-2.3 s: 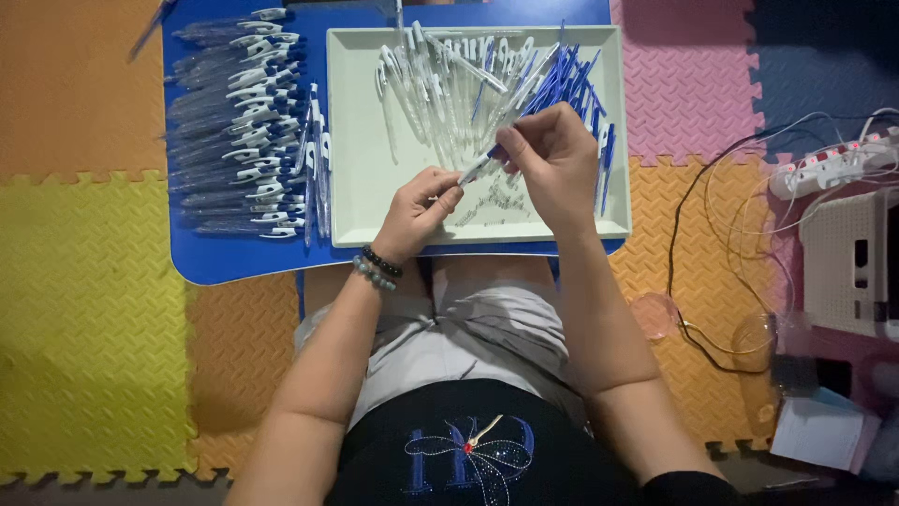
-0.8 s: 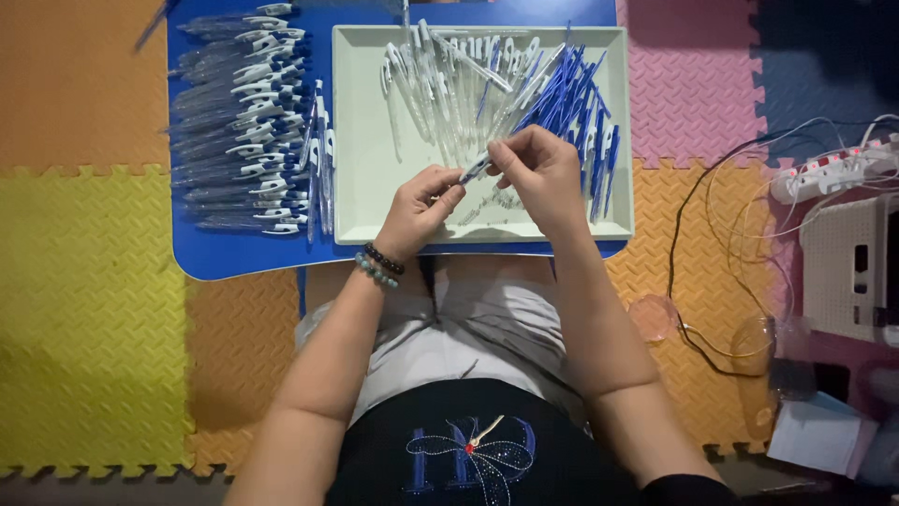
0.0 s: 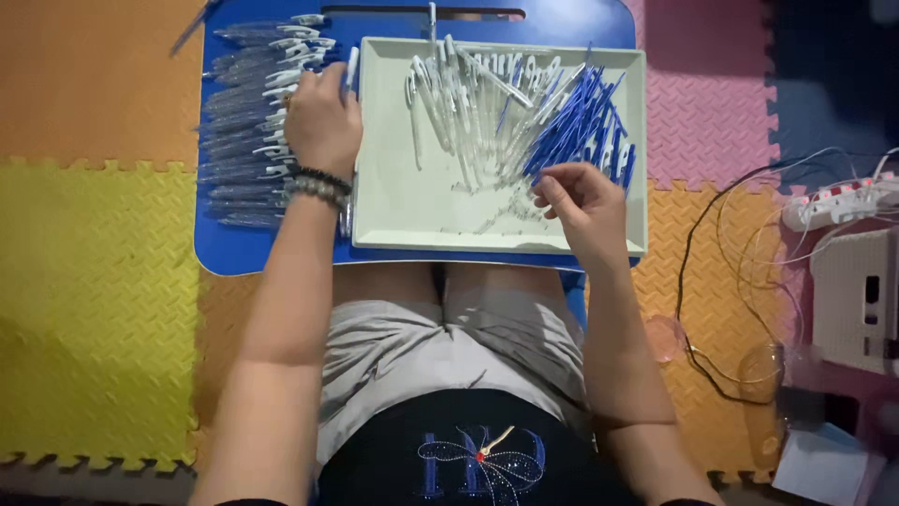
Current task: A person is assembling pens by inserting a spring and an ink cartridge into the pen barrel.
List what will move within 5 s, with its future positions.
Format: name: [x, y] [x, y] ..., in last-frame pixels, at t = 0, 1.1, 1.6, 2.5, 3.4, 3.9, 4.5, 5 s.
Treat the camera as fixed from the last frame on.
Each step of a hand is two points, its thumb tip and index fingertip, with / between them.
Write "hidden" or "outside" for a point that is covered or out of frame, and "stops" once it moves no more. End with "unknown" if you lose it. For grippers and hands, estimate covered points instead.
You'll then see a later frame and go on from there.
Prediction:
clear pen barrel with white clip: [414, 121] [413, 139] [476, 153] [500, 186] [513, 182] [484, 157] [464, 153] [484, 165]
blue ink cartridge: hidden hidden hidden hidden hidden hidden [521, 76] [546, 109]
left hand: [346, 94]/[343, 66] [426, 138]/[424, 115] [460, 178]/[475, 162] [497, 190]/[498, 183] [490, 197]/[498, 187] [471, 190]/[478, 166] [460, 186]/[462, 164] [471, 192]/[478, 173]
right hand: [546, 180]/[542, 177] [531, 211]/[533, 205] [526, 210]/[534, 204] [502, 189]/[518, 167] [537, 159]/[546, 154] [593, 129]/[594, 123] [519, 62]/[531, 46] [589, 76]/[602, 63]

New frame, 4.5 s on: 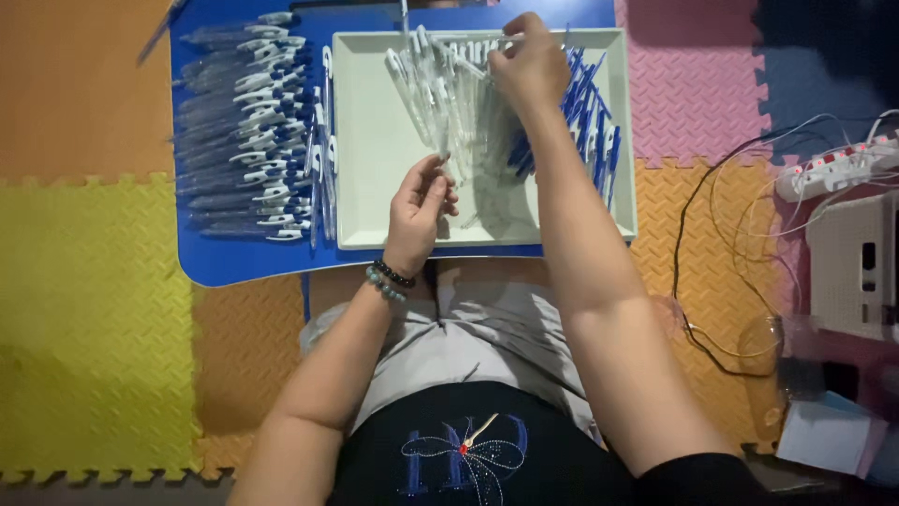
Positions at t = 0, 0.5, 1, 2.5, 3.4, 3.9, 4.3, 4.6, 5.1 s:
clear pen barrel with white clip: [442, 148] [462, 159] [468, 162] [453, 155] [457, 154] [460, 159] [479, 171] [485, 169] [487, 169]
blue ink cartridge: [499, 63] [518, 99] [521, 112] hidden hidden hidden hidden hidden hidden
blue pen plunger: hidden hidden hidden hidden [554, 177] [606, 107] [522, 139] [525, 133] [525, 131]
left hand: [442, 181]/[443, 158] [453, 187]/[459, 167] [456, 191]/[464, 171] [444, 182]/[450, 163] [448, 182]/[452, 162] [451, 188]/[457, 168] [462, 194]/[469, 175] stops
right hand: [495, 50]/[507, 32] [559, 61]/[572, 47] [561, 79]/[576, 63] [602, 171]/[607, 166] [555, 184]/[563, 184] [591, 126]/[602, 105] [523, 128]/[546, 96] [525, 128]/[544, 113] [520, 130]/[541, 114]

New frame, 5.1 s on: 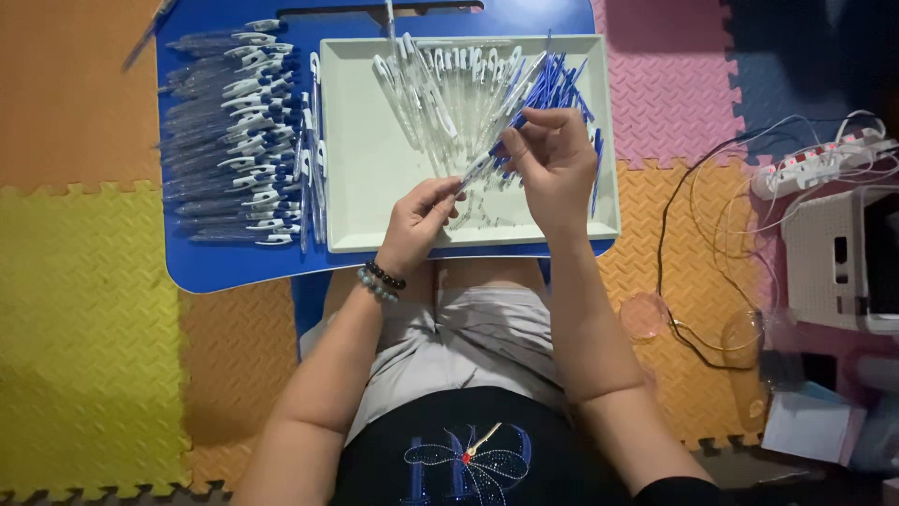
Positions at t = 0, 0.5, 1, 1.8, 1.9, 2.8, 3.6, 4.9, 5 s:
clear pen barrel with white clip: [473, 170] [475, 171] [475, 167] [473, 167] [472, 168] [472, 169] [384, 171] [307, 98] [307, 98]
clear pen barrel with white clip: [393, 100] [393, 100] [393, 100] [393, 100] [393, 100] [393, 100] [393, 100] [388, 79] [382, 77]
left hand: [453, 197]/[462, 178] [449, 197]/[460, 180] [450, 194]/[460, 176] [449, 193]/[458, 178] [447, 193]/[459, 177] [453, 194]/[462, 177] [404, 167]/[406, 148] [400, 76]/[390, 73] [388, 77]/[388, 79]
right hand: [505, 132]/[524, 116] [503, 139]/[511, 117] [497, 148]/[503, 133] [497, 144]/[492, 138] [497, 144]/[493, 140] [494, 144]/[494, 150] [576, 108]/[576, 89] [510, 214]/[510, 220] [514, 210]/[500, 191]

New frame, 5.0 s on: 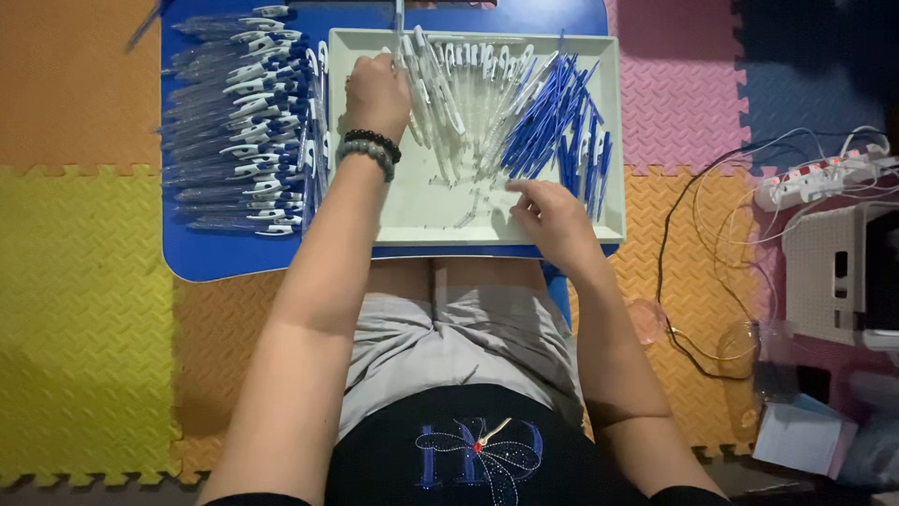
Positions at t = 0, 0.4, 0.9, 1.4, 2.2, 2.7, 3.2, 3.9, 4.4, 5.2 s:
clear pen barrel with white clip: [392, 70] [414, 138] [469, 167] [478, 172] [419, 165] [424, 153] [442, 164] [466, 177] [461, 176] [429, 155]
blue ink cartridge: hidden hidden hidden hidden [606, 157] [613, 168] [633, 145] [510, 139] hidden hidden
left hand: [398, 70]/[398, 72] [421, 146]/[429, 128] [433, 187]/[444, 173] [436, 189]/[449, 175] [434, 191]/[430, 159] [430, 186]/[425, 174] [435, 192]/[440, 180] [444, 203]/[455, 189] [444, 200]/[453, 184] [426, 186]/[430, 169]
right hand: [520, 211]/[507, 191] [528, 185]/[533, 173] [531, 140]/[523, 143] [521, 152]/[516, 154] [591, 168]/[595, 162] [598, 175]/[625, 151] [625, 166]/[654, 117] [519, 133]/[546, 97] [517, 144]/[517, 127] [550, 177]/[565, 173]

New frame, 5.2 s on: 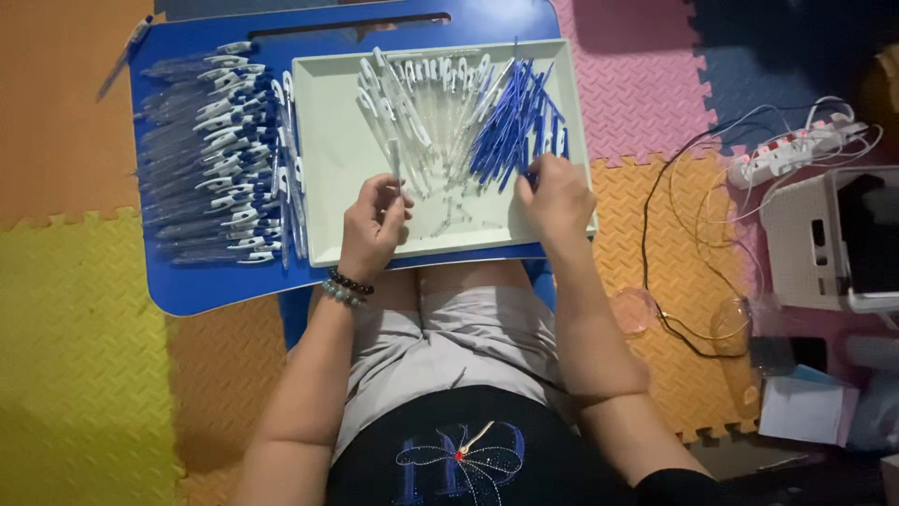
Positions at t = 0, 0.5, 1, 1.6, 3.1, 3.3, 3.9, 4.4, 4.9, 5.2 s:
clear pen barrel with white clip: [396, 169] [398, 170] [392, 169] [401, 176] [422, 182] [422, 181] stops
blue pen plunger: [531, 176] [523, 178] [529, 172] [439, 182] [457, 144] [455, 146] [452, 140] [444, 144] [442, 141] [443, 150]
left hand: [398, 199]/[401, 182] [400, 197]/[399, 180] [399, 195]/[400, 183] [411, 200]/[405, 187] [415, 203]/[422, 188] [416, 203]/[423, 187] [416, 210]/[422, 191] [414, 208]/[420, 191] stops
right hand: [520, 179]/[533, 173] [514, 176]/[524, 176] [521, 172]/[525, 161] [448, 188]/[449, 179] [449, 143]/[461, 126] [459, 137]/[465, 127] [459, 131]/[460, 121] [450, 129]/[448, 120] [441, 137]/[443, 124] [445, 142]/[443, 140]

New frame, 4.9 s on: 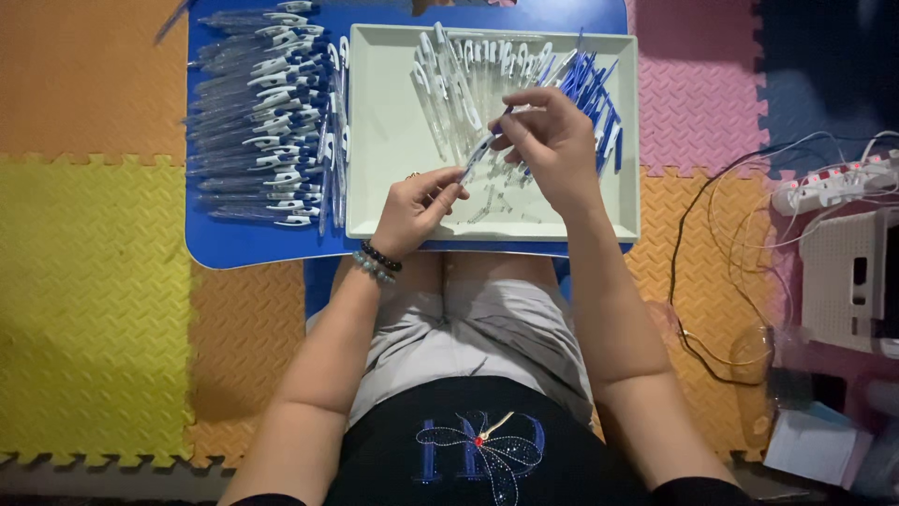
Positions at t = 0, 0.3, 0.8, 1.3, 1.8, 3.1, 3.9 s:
clear pen barrel with white clip: [475, 159] [477, 157] [477, 160] [398, 163] [329, 58] [338, 74] [338, 74]
clear pen barrel with white clip: hidden hidden hidden hidden hidden [397, 106] [483, 171]
left hand: [458, 191]/[465, 171] [456, 184]/[464, 170] [456, 182]/[465, 169] [421, 148]/[424, 133] [348, 81]/[331, 79] [396, 137]/[391, 116] [476, 187]/[481, 168]
right hand: [501, 120]/[505, 106] [503, 126]/[501, 124] [499, 132]/[501, 137] [523, 141]/[520, 131] [552, 152]/[542, 150] [530, 194]/[526, 179] [513, 150]/[521, 139]

